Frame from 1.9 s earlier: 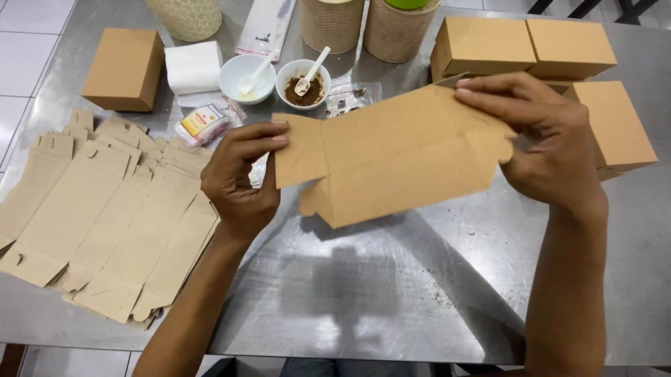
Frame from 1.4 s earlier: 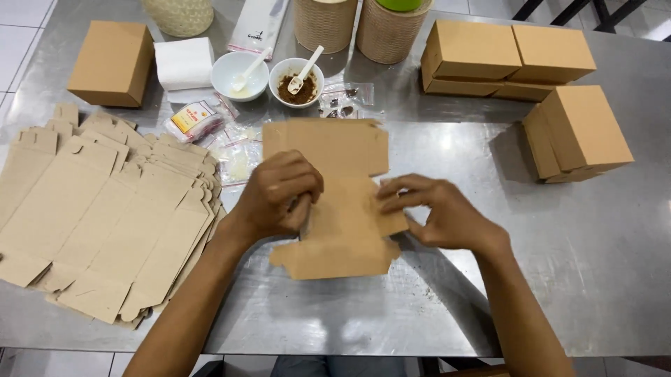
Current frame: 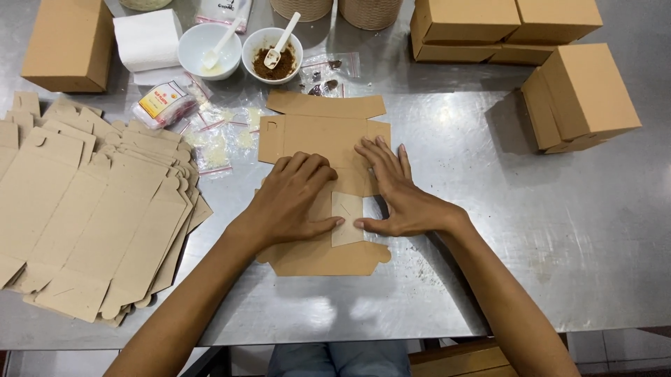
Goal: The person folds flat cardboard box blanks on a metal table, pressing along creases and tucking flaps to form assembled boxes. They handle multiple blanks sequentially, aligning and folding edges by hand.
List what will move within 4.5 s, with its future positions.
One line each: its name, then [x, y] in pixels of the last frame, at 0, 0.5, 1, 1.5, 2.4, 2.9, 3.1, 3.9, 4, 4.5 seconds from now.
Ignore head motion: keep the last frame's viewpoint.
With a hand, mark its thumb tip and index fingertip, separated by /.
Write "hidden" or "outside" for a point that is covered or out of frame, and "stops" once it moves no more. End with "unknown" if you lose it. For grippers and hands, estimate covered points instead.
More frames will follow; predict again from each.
left hand: [334, 222]/[335, 179] [335, 221]/[335, 180] [347, 220]/[340, 182] [355, 215]/[347, 164] [355, 212]/[347, 164] [353, 213]/[348, 165] [354, 212]/[349, 164] [259, 212]/[255, 189] [258, 216]/[252, 190] [269, 206]/[270, 194]
right hand: [354, 232]/[354, 150] [361, 205]/[357, 145] [354, 236]/[359, 144] [352, 246]/[343, 155] [356, 214]/[343, 161] [354, 235]/[343, 160] [355, 217]/[343, 160] [357, 219]/[345, 163] [358, 225]/[344, 166] [362, 244]/[338, 176]

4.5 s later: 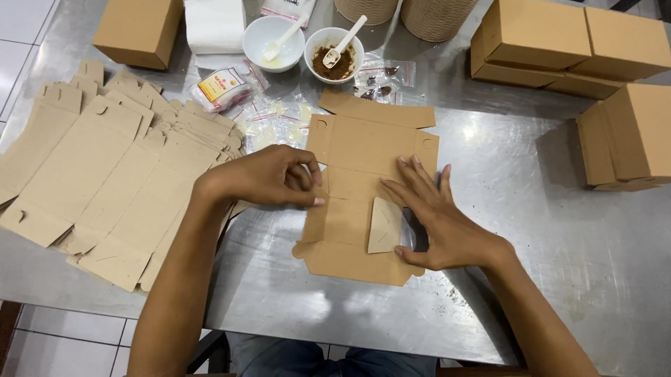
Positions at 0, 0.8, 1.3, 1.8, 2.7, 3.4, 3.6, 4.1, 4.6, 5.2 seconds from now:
left hand: [315, 206]/[314, 193] [324, 202]/[328, 188] [322, 212]/[328, 184] [321, 232]/[335, 171] [324, 202]/[330, 175] [324, 212]/[331, 179] [324, 222]/[331, 179] [322, 241]/[334, 183] [323, 213]/[332, 179] [323, 198]/[330, 177]
right hand: [397, 255]/[382, 184] [387, 253]/[347, 214] stops

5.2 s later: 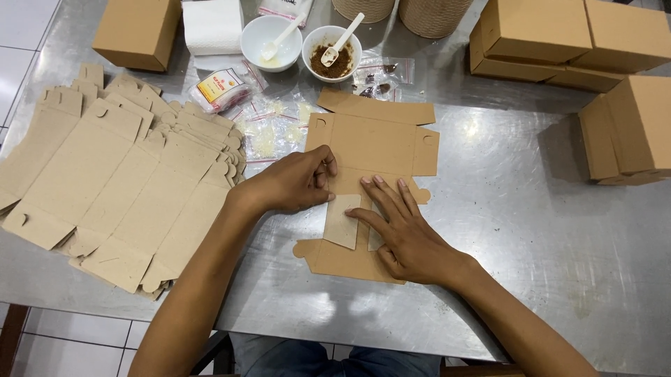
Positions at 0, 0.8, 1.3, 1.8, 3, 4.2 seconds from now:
flat brown cardboard box blank: [366, 185] [366, 186] [366, 185] [366, 185] [369, 186] [368, 134]
left hand: [323, 196]/[330, 175] [325, 220]/[331, 180] [325, 228]/[333, 184] [324, 214]/[332, 182] [316, 229]/[342, 187] [305, 114]/[285, 103]
right hand: [388, 246]/[348, 213] [388, 245]/[348, 213] [388, 245]/[348, 213] [389, 245]/[348, 213] [404, 221]/[381, 212] [469, 192]/[460, 180]

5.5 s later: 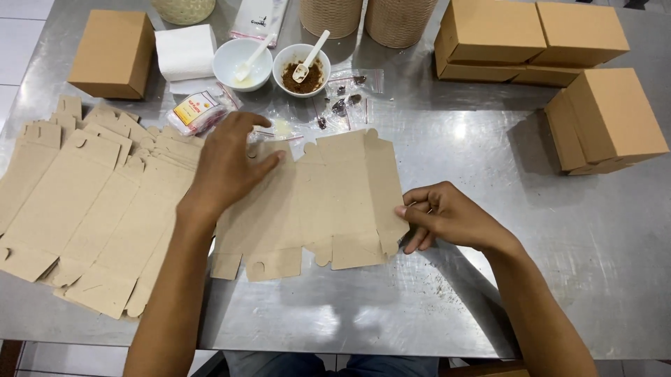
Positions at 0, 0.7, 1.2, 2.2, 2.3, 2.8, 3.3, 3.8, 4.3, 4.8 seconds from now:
left hand: [275, 159]/[268, 127] [366, 211]/[357, 162] [372, 241]/[374, 178] [368, 249]/[370, 178] stops
right hand: [401, 215]/[390, 220] [390, 205]/[375, 198] [377, 234]/[371, 184] [375, 213]/[390, 151] [376, 207]/[391, 151] [378, 185]/[396, 151] [381, 194]/[391, 154] [375, 242]/[388, 155] [373, 238]/[390, 153] [377, 206]/[393, 151]

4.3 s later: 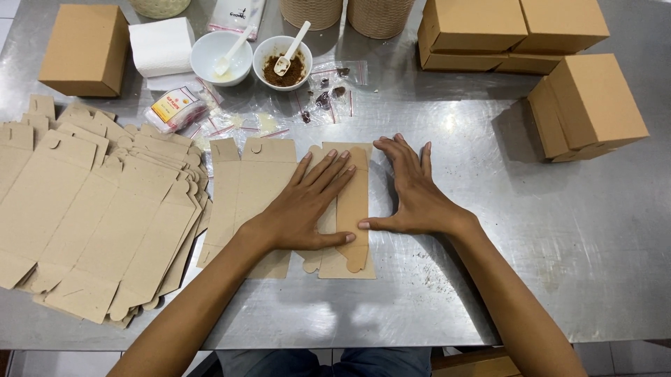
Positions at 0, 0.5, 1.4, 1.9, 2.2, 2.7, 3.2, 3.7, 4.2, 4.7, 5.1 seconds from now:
right hand: [360, 231]/[375, 145] [363, 199]/[378, 143] [367, 185]/[374, 151] [365, 228]/[373, 148] [358, 255]/[370, 150] [361, 209]/[378, 135] [366, 182]/[385, 132] [367, 194]/[384, 132] [360, 241]/[377, 141] [363, 206]/[379, 137] [368, 173]/[378, 142]

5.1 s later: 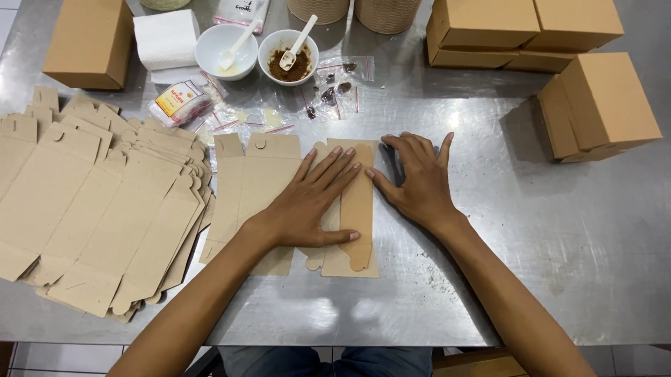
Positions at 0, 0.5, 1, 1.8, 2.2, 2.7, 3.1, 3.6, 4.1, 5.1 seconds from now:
left hand: [361, 241]/[362, 170] [360, 241]/[361, 169] [361, 239]/[361, 169] [362, 239]/[364, 165] [361, 239]/[362, 165] [404, 281]/[422, 226] outside [382, 226]/[390, 157] [362, 246]/[367, 164] [362, 206]/[366, 162]
right hand: [373, 171]/[384, 140] [369, 204]/[381, 145] [365, 246]/[377, 147] [366, 173]/[382, 141] [364, 197]/[381, 141] [362, 237]/[374, 142] [366, 238]/[370, 145] [365, 233]/[372, 144] [371, 198]/[384, 141] [367, 205]/[378, 138]

